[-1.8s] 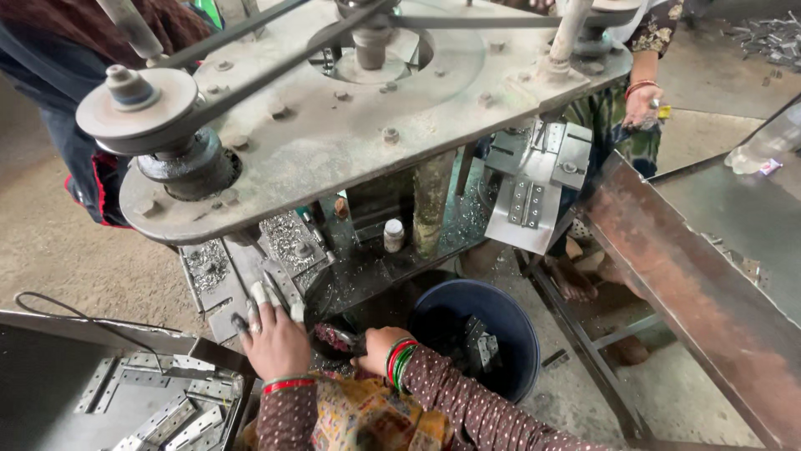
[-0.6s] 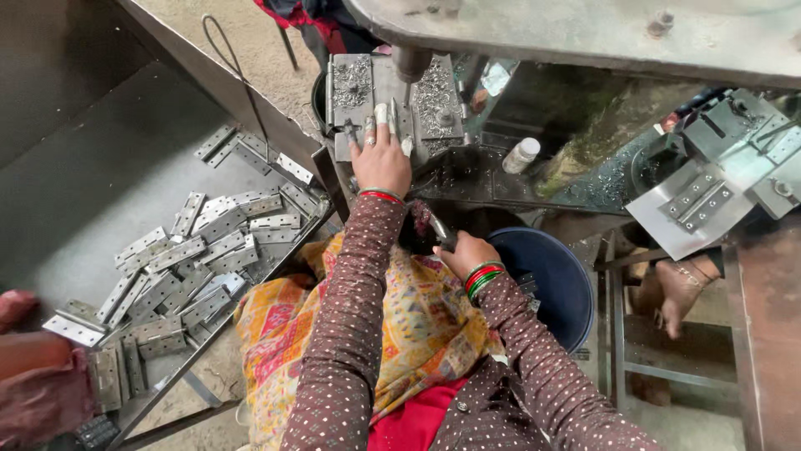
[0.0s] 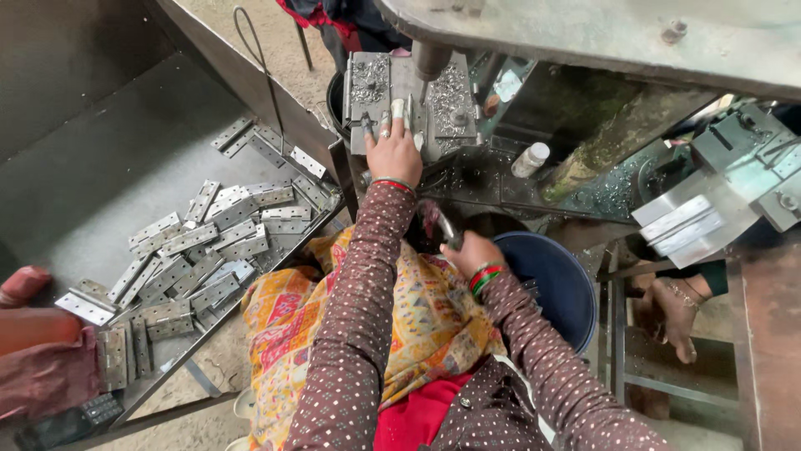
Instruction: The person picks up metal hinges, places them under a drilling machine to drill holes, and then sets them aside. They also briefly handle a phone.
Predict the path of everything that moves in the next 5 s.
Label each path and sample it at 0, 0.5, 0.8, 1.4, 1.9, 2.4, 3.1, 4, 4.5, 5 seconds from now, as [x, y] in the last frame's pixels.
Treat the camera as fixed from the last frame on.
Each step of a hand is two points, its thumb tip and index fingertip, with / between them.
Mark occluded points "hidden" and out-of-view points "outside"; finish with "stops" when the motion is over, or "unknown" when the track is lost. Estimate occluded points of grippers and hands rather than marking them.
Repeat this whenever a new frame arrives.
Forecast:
cloth-wrapped drill lever handle: [446, 227] [445, 222] [442, 235] [449, 238] [447, 236] [439, 212] [403, 229] stops
steel hinge: [405, 110] [406, 100] [408, 101] [401, 103] [405, 94] [373, 87] hidden hidden hidden hidden
left hand: [408, 142]/[404, 134] [407, 137]/[405, 131] [405, 138]/[403, 133] [397, 142]/[393, 134] [398, 129]/[395, 123] [353, 261]/[345, 243] [353, 237]/[343, 226] [333, 211]/[325, 199] [333, 209]/[325, 198] [339, 211]/[329, 200]
right hand: [442, 249]/[459, 246] [444, 247]/[468, 244] [438, 259]/[459, 251] [442, 259]/[460, 251] [443, 254]/[459, 247] [442, 247]/[464, 218] [221, 432]/[193, 407] [190, 406]/[137, 400] [196, 402]/[132, 403] [201, 398]/[146, 389]

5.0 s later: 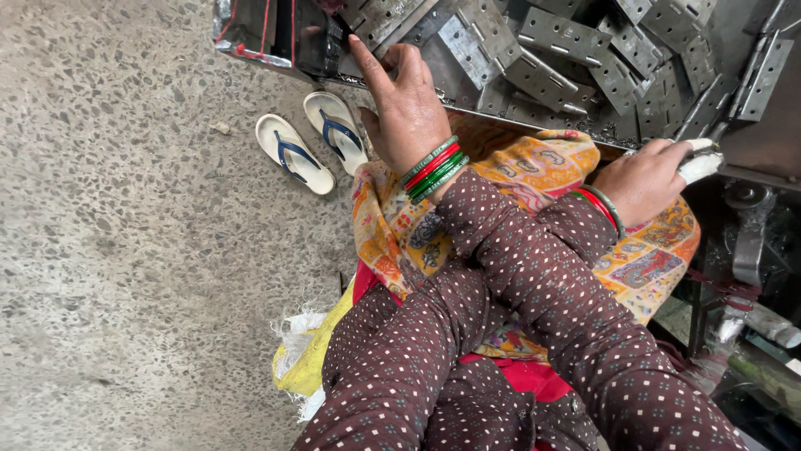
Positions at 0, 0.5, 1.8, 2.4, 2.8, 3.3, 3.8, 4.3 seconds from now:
black keypad phone: [323, 44] [354, 41] [363, 33] [358, 32] [355, 33] [354, 34] [351, 31] [341, 29]
left hand: [679, 176]/[687, 148] [666, 160]/[673, 136] [664, 159]/[669, 136] [663, 155]/[668, 131] [663, 155]/[668, 132] [661, 155]/[667, 132] [659, 155]/[665, 132] [654, 159]/[660, 136]
right hand: [366, 115]/[355, 33] [341, 82]/outside [359, 76]/outside [358, 73]/outside [358, 73]/outside [356, 73]/outside [346, 76]/outside [391, 62]/outside

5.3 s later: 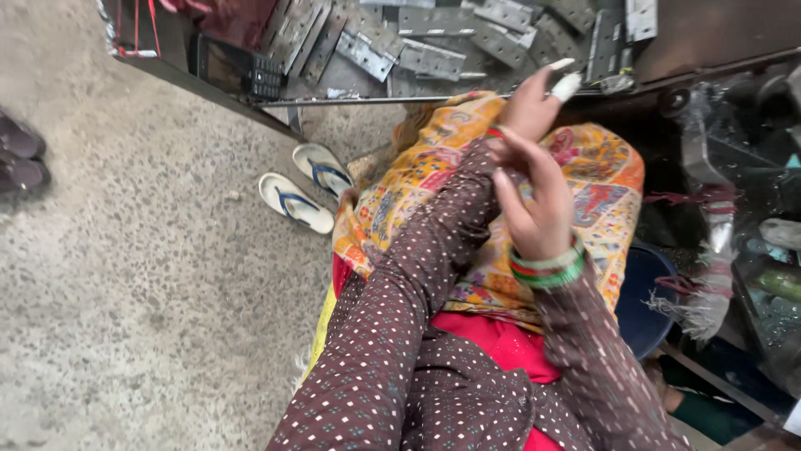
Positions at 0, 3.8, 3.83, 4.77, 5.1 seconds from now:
cloth-wrapped drill lever handle: [718, 236] [718, 236] [718, 236] [667, 214] [652, 211]
left hand: [571, 84]/[569, 61] [445, 104]/[443, 80] [445, 104]/[443, 80] [754, 144]/[779, 120] [757, 121]/[758, 104]
right hand: [501, 175]/[510, 134] [537, 226]/[534, 208] [544, 231]/[543, 212] [644, 231]/[662, 240] [626, 226]/[642, 238]

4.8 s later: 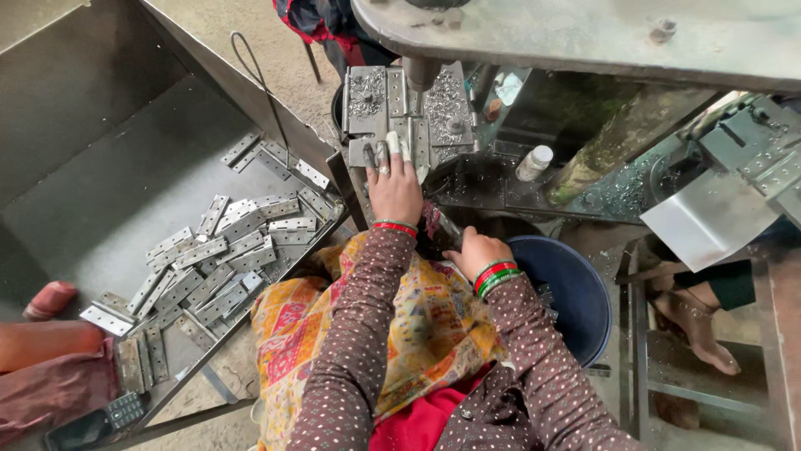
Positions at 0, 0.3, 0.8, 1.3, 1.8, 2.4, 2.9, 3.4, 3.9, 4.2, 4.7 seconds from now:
cloth-wrapped drill lever handle: [447, 229] [447, 232] [423, 235] [424, 240] [430, 241] [433, 247] [445, 243] [449, 235] [484, 232] [506, 229] [469, 225]
steel hinge: [409, 140] [406, 131] [378, 137] [372, 133] [370, 120] [373, 122] [397, 100] [413, 106] [430, 112] [440, 116] [424, 115]
left hand: [412, 172]/[407, 153] [406, 159]/[400, 151] [385, 170]/[381, 163] [376, 164]/[370, 154] [377, 157]/[372, 142] [373, 153]/[370, 147] [349, 161]/[342, 156] [406, 202]/[398, 192] [397, 193]/[390, 180] [433, 167]/[423, 150] [431, 147]/[426, 140]
right hand: [446, 251]/[471, 240] [444, 255]/[469, 247] [430, 259]/[450, 248] [428, 266]/[445, 253] [435, 266]/[451, 252] [438, 268]/[453, 254] [445, 271]/[466, 266] [445, 263]/[473, 256] unknown

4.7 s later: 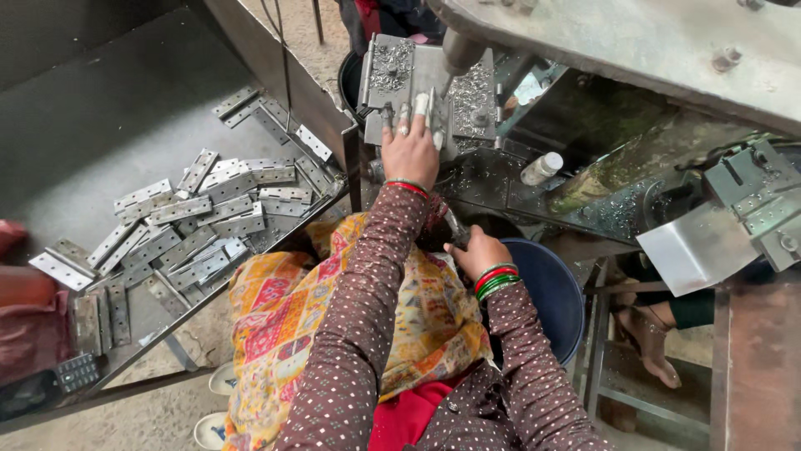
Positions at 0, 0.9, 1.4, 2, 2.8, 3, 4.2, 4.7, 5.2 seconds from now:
steel hinge: [428, 105] [429, 91] [432, 83] [442, 87] hidden hidden [442, 73] [442, 73] [443, 48]
steel hinge: hidden hidden hidden hidden [263, 216] [256, 218] [427, 120] [442, 123] [437, 99]
left hand: [430, 140]/[426, 132] [423, 129]/[418, 124] [423, 123]/[419, 123] [435, 126]/[435, 127] [288, 224]/[286, 224] [288, 217]/[289, 219] [438, 169]/[424, 141] [462, 162]/[440, 136] [444, 127]/[432, 120]

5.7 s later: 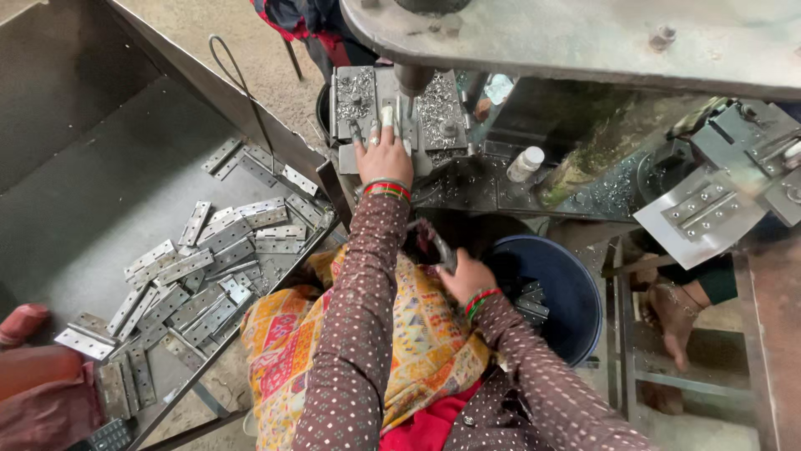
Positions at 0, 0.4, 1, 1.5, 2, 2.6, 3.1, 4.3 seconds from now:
cloth-wrapped drill lever handle: [442, 248] [445, 243] [443, 241] [440, 238] [434, 237] [429, 233] [425, 262] [443, 249]
steel hinge: [400, 118] [399, 121] [396, 106] [398, 120] [388, 146] [387, 150] [370, 146] [399, 121]
left hand: [399, 150]/[395, 143] [401, 153]/[398, 150] [396, 146]/[395, 143] [401, 163]/[401, 161] [384, 172]/[390, 158] [385, 183]/[373, 167] [372, 175]/[361, 163] [401, 150]/[394, 143]
right hand: [438, 268]/[459, 261] [446, 268]/[468, 259] [443, 265]/[465, 256] [440, 264]/[466, 258] [432, 262]/[455, 254] [429, 257]/[451, 249] [428, 282]/[445, 274] [442, 266]/[460, 259]

